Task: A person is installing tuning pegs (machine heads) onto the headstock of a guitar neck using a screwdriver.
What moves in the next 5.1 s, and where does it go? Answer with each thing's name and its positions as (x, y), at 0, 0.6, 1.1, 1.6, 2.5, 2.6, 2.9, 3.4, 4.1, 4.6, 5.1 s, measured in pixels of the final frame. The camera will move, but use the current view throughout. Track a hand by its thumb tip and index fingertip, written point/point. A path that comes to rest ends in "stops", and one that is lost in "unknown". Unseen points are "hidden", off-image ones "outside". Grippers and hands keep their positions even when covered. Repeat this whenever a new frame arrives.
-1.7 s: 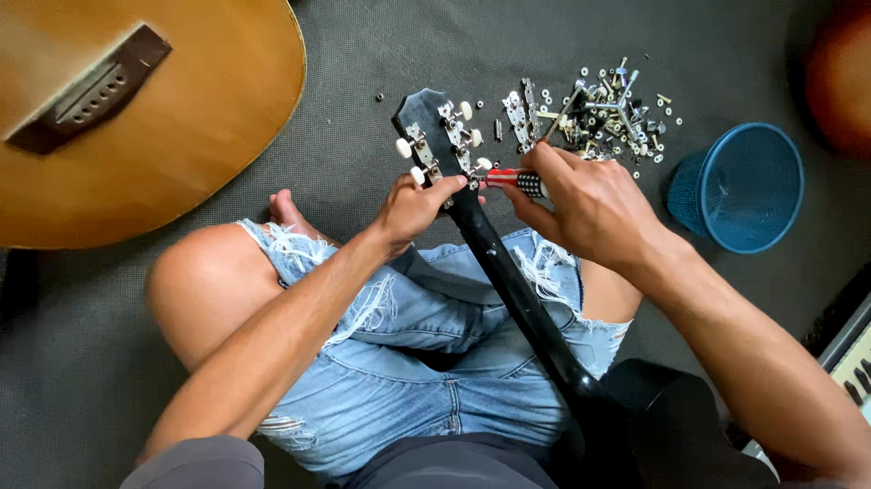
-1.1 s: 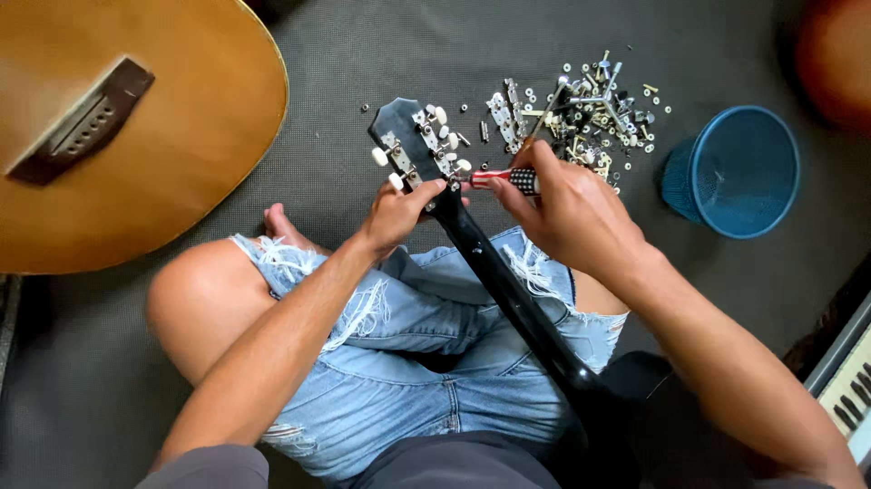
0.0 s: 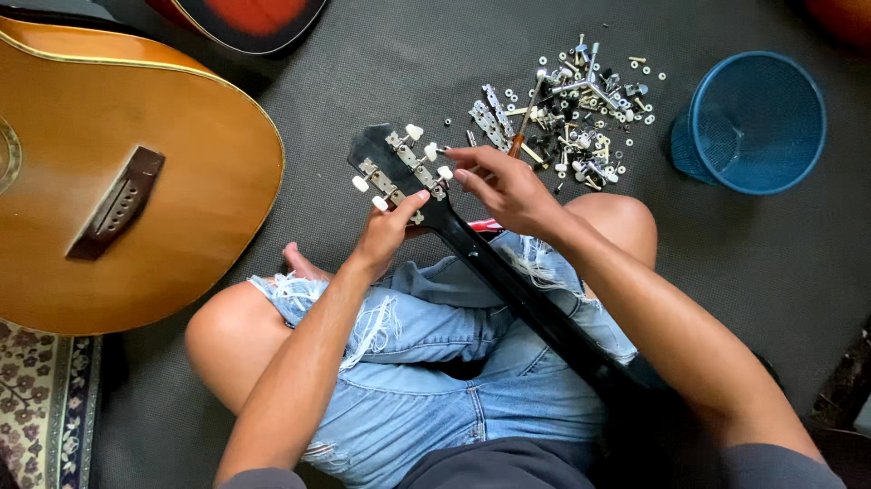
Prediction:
black guitar: (531, 306) (519, 304) (517, 299) (515, 295) (511, 299) (511, 299) (509, 299) (507, 301) (519, 302) (516, 298) (512, 301)
American flag screwdriver: (487, 225) (487, 225) (487, 225) hidden hidden hidden hidden hidden (489, 223) (497, 167) (492, 194)
left hand: (434, 190)/(429, 184) (436, 188)/(436, 182) (436, 184)/(437, 186) (428, 186)/(435, 185) (429, 181)/(436, 184) (430, 182)/(437, 185) (430, 183)/(437, 191) (431, 184)/(438, 199) (434, 191)/(432, 204) stops
right hand: (460, 172)/(449, 148) (450, 179)/(440, 169) (447, 186)/(450, 159) (436, 194)/(442, 188) (442, 193)/(446, 183) (438, 196)/(442, 187) (448, 185)/(437, 165) (444, 185)/(434, 170) (473, 236)/(475, 220) (488, 185)/(491, 170) (475, 200)/(479, 182)

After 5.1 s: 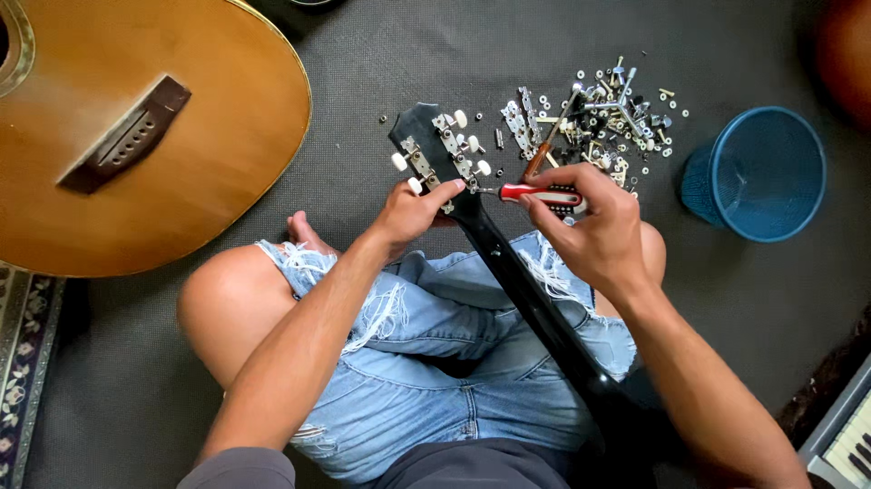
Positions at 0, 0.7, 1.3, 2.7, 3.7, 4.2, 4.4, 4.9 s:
American flag screwdriver: (536, 196) (529, 186) (514, 188) (510, 174) (519, 174) (550, 152) (561, 148) (535, 163)
right hand: (525, 199)/(532, 181) (517, 183)/(527, 174) (496, 203)/(513, 165) (508, 204)/(510, 151) (496, 189)/(533, 137) (557, 139)/(571, 128) (564, 131)/(578, 132) (524, 166)/(543, 154)

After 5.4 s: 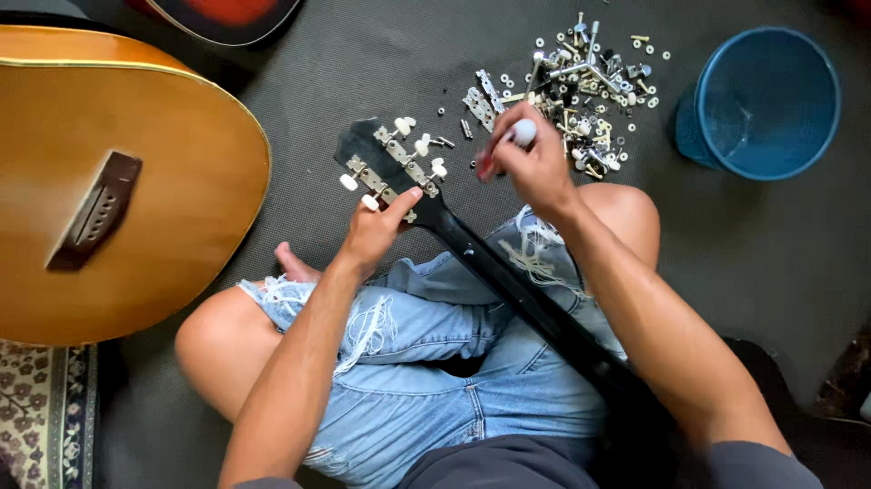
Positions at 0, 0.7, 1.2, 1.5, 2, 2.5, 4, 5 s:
black guitar: (524, 302) (520, 297) (519, 299) (519, 297) (521, 297) (523, 300) (512, 320) (500, 326)
American flag screwdriver: (504, 148) (458, 191) (485, 172) (478, 180) (467, 193) (473, 180) hidden (430, 219)
white-knobbed tuning peg: (437, 171) (430, 176) (438, 175) (438, 173) (438, 174) (434, 176) (392, 222) (396, 220)
left hand: (428, 187)/(421, 194) (428, 189)/(424, 195) (429, 185)/(425, 193) (428, 183)/(424, 186) (421, 186)/(420, 196) (421, 185)/(409, 192) (379, 237)/(375, 230) (381, 232)/(366, 229)
right hand: (501, 145)/(496, 131) (429, 191)/(434, 181) (457, 175)/(455, 162) (448, 189)/(445, 177) (446, 198)/(440, 189) (448, 192)/(444, 189) (443, 236)/(447, 222) (396, 228)/(391, 214)

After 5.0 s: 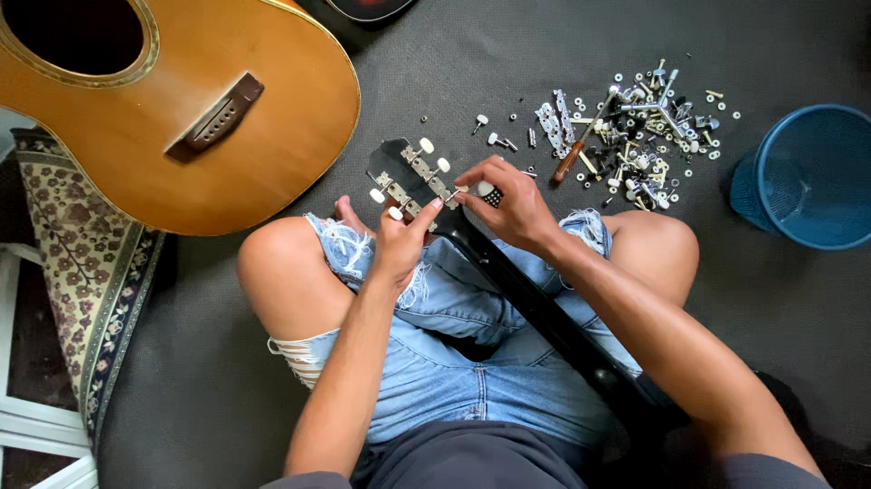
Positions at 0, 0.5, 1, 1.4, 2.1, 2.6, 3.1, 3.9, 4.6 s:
black guitar: (531, 306) (523, 300) (521, 293) (522, 288) (535, 291) (534, 287) (540, 293) (529, 282) (520, 275)
American flag screwdriver: (490, 196) (487, 196) (490, 195) (490, 197) (506, 186) (504, 181) (508, 180) (498, 177) hidden
white-knobbed tuning peg: (459, 190) (454, 188) (458, 182) (460, 182) (471, 176) (473, 176) (477, 174) (468, 177) hidden
left hand: (446, 194)/(432, 190) (445, 202)/(426, 183) (456, 202)/(425, 181) (455, 193)/(355, 159) (458, 196)/(418, 120) (460, 188)/(424, 114) (461, 189)/(425, 117) (453, 184)/(417, 121) (448, 180)/(415, 120)
right hand: (457, 196)/(457, 183) (452, 194)/(453, 178) (455, 187)/(454, 167) (459, 190)/(455, 169) (477, 179)/(474, 158) (473, 173)/(472, 163) (481, 170)/(476, 162) (472, 174)/(467, 174) (504, 143)/(496, 136)

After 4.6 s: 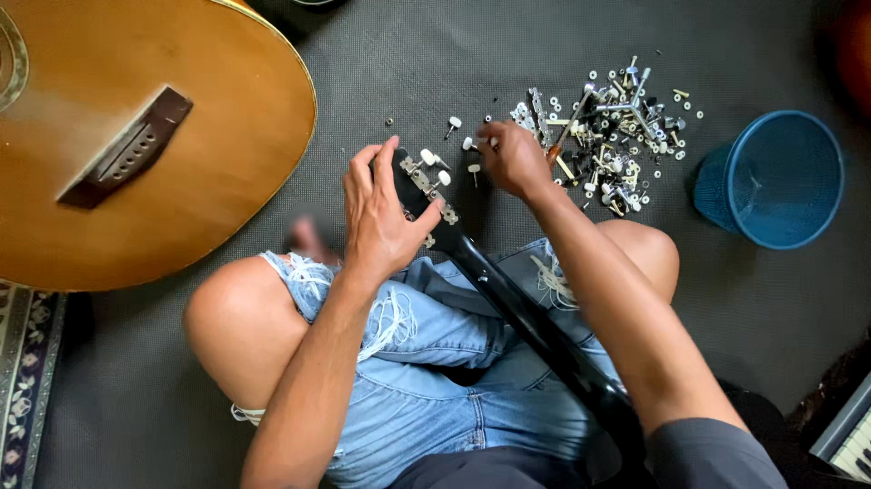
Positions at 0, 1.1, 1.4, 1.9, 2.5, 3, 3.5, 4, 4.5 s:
small white-knobbed tuning peg: (470, 144) (467, 204) stops
left hand: (436, 207)/(394, 139) (441, 225)/(400, 137) (445, 227)/(403, 135) (449, 226)/(403, 133) (449, 227)/(406, 132) (451, 225)/(406, 131) stops
right hand: (483, 149)/(473, 141) (472, 212)/(474, 199) (468, 212)/(470, 200) (468, 207)/(471, 196) (470, 210)/(473, 198) (469, 207)/(471, 193) (472, 206)/(474, 191) (475, 207)/(472, 183) (469, 208)/(468, 186)

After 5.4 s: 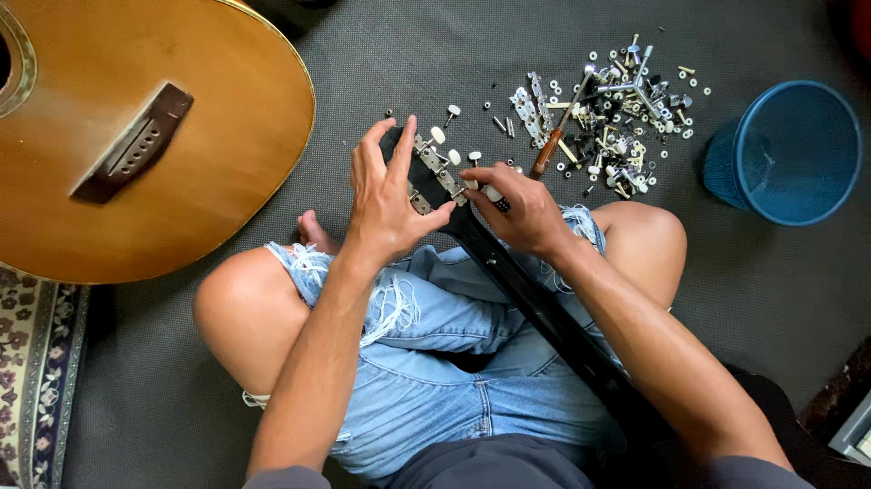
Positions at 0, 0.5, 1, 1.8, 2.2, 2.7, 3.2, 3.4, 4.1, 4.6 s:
American flag screwdriver: (499, 201) (498, 200) (497, 198) (502, 199) (513, 194) (531, 169) (523, 175) (520, 177) (504, 188) (503, 186)
small white-knobbed tuning peg: (468, 186) (468, 186) (467, 183) (470, 186) (477, 185) (537, 169) hidden hidden hidden hidden
white-knobbed tuning peg: (475, 158) (475, 158) (475, 158) (475, 158) (475, 158) (475, 158) (477, 154) (478, 158) (463, 193) (462, 187)
right hand: (469, 192)/(462, 173) (471, 192)/(464, 171) (470, 190)/(464, 170) (469, 193)/(467, 168) (479, 187)/(474, 168) (526, 178)/(526, 171) (479, 161)/(477, 149) (473, 165)/(470, 158) (468, 193)/(470, 178) (466, 187)/(469, 176)

